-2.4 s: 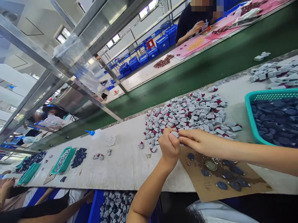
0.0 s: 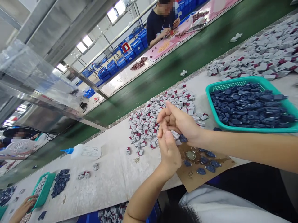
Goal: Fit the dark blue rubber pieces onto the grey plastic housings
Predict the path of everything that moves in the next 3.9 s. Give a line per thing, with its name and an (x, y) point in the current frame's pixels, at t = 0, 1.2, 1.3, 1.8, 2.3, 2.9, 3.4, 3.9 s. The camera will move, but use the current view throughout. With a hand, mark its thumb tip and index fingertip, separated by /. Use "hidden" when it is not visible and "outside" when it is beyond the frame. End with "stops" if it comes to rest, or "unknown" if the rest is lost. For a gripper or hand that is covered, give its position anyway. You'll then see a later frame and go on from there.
grey plastic housing: (175, 134) (166, 151) (167, 151) (167, 148) (166, 140) (167, 147) (168, 147) hidden
dark blue rubber piece: (183, 139) (173, 147) (173, 148) (174, 149) (170, 137) (169, 140) (170, 141) hidden
left hand: (166, 128)/(179, 130) (161, 151)/(168, 148) (160, 150)/(169, 148) (158, 145)/(168, 146) (158, 129)/(171, 138) (162, 128)/(177, 152) (155, 143)/(155, 125) (139, 127)/(145, 130)
right hand: (161, 99)/(159, 121) (170, 151)/(175, 151) (171, 150)/(175, 149) (170, 153)/(178, 148) (173, 116)/(176, 130) (167, 140)/(165, 143) (162, 141)/(164, 144) (146, 101)/(150, 99)

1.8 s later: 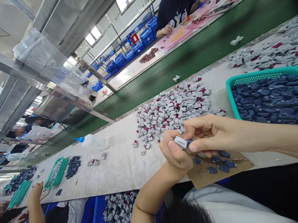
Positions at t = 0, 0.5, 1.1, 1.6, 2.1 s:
grey plastic housing: (181, 142) (179, 134) (182, 141) (183, 141) hidden
dark blue rubber piece: (190, 144) (184, 132) (185, 134) (185, 135) hidden
left hand: (171, 139)/(181, 140) (170, 123)/(184, 133) (176, 121)/(192, 147) (171, 136)/(167, 118) (148, 120)/(154, 123)
right hand: (186, 147)/(194, 143) (192, 107)/(192, 124) (184, 133)/(180, 137) (178, 134)/(179, 138) (156, 94)/(160, 93)

